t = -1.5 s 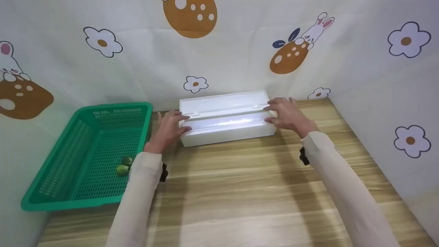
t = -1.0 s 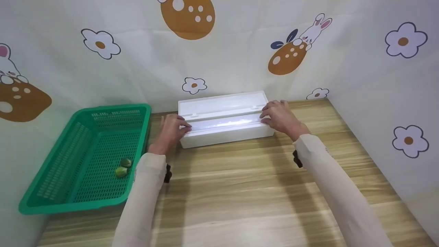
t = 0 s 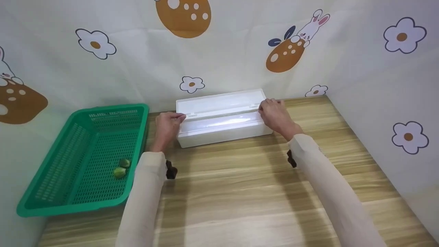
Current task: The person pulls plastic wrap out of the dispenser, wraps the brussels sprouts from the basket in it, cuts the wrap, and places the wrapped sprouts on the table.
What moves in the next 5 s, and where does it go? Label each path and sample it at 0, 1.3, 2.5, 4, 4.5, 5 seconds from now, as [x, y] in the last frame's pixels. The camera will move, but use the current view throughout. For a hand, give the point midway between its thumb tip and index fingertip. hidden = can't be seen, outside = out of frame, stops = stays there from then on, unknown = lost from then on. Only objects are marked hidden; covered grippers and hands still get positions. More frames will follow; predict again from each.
clear plastic wrap sheet: [222, 118] [222, 111] [221, 103] [221, 94] [221, 90] [220, 85]
left hand: [182, 117] [177, 108] [173, 94] [166, 74] [165, 66] [162, 58]
right hand: [258, 113] [261, 98] [262, 85] [265, 63] [267, 57] [269, 48]

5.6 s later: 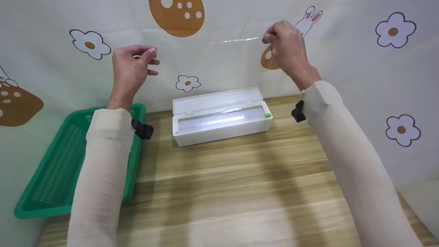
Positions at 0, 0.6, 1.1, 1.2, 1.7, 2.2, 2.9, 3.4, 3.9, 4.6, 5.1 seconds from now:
clear plastic wrap sheet: [215, 80] [215, 80] [216, 87] [217, 90] [224, 112] [228, 140] [230, 157] stops
left hand: [155, 51] [154, 53] [157, 68] [158, 74] [168, 113] [181, 153] [189, 193] [190, 202] [192, 203] [194, 199] [154, 156]
right hand: [263, 37] [264, 40] [267, 57] [268, 62] [276, 94] [281, 140] [277, 175] [273, 182] [269, 181] [273, 181] [274, 181]

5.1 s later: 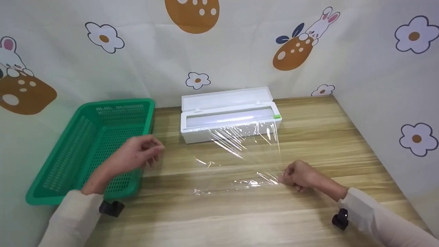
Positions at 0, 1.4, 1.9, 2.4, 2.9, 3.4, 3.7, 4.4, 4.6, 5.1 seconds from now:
dark green brussels sprout: [130, 157] [130, 157] [129, 157] [123, 134] [149, 124] [186, 138] [206, 147] [237, 165] [241, 172] [243, 175]
left hand: [161, 152] [127, 147] [130, 157] [122, 133] [149, 125] [185, 140] [205, 148] [235, 165] [239, 170] [243, 176]

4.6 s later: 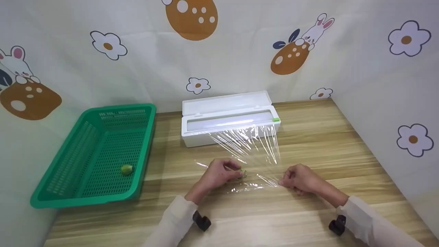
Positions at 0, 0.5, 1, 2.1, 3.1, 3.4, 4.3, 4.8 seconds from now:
left hand: [239, 173] [243, 178] [237, 178] [200, 199] [198, 188] [198, 183] [197, 180] [200, 171]
right hand: [280, 186] [281, 186] [280, 185] [282, 186] [279, 174] [277, 172] [276, 170] [271, 164]

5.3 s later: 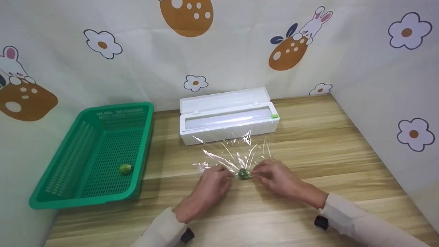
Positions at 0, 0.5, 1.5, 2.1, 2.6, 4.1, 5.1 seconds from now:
clear plastic wrap sheet: [235, 154] [235, 153] [233, 150] [233, 148] [233, 145] [233, 141] [232, 139]
dark green brussels sprout: [244, 174] [242, 174] [240, 170] [239, 165] [240, 161] [236, 153] [235, 145]
left hand: [228, 179] [234, 178] [236, 172] [234, 170] [235, 165] [229, 153] [229, 148]
right hand: [253, 178] [242, 177] [239, 173] [239, 169] [239, 166] [237, 155] [234, 148]

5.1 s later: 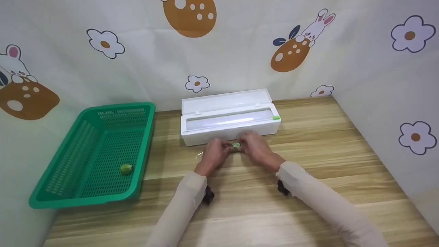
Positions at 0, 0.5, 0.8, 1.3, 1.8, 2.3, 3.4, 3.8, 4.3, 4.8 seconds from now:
clear plastic wrap sheet: [233, 140] [233, 141] [234, 140] [247, 145] stops
green sliding cutter: [276, 117] [276, 117] [276, 117] [276, 117] [276, 117] [276, 117] [276, 118] [275, 118] [270, 118] [241, 123]
left hand: [230, 149] [229, 149] [229, 150] [230, 134] [252, 122] [265, 114] [273, 119] [271, 120] [261, 124] [234, 127]
right hand: [235, 149] [234, 144] [237, 142] [268, 117] [269, 119] stops

